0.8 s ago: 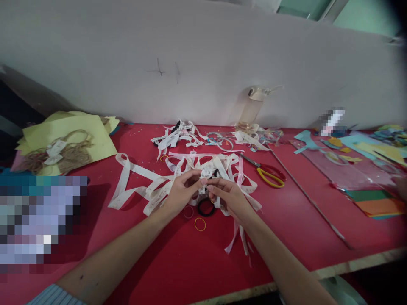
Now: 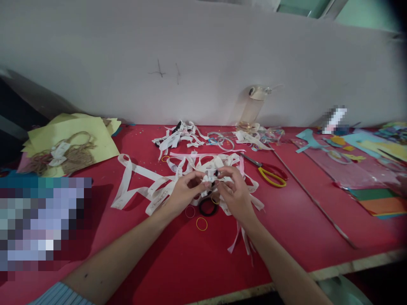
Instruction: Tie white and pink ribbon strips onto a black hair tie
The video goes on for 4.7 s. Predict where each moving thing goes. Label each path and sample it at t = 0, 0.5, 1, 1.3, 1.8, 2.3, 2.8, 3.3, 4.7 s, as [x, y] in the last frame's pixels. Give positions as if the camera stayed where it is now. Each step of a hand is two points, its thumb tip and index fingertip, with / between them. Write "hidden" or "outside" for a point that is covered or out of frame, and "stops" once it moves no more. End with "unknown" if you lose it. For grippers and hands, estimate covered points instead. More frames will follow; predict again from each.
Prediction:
right hand: [217, 182]/[214, 172] [216, 186]/[215, 186] [212, 185]/[214, 185] [209, 187]/[211, 185] [206, 193]/[205, 191] [203, 192]/[205, 195] [203, 192]/[206, 196] [204, 192]/[206, 194] [204, 189]/[203, 190]

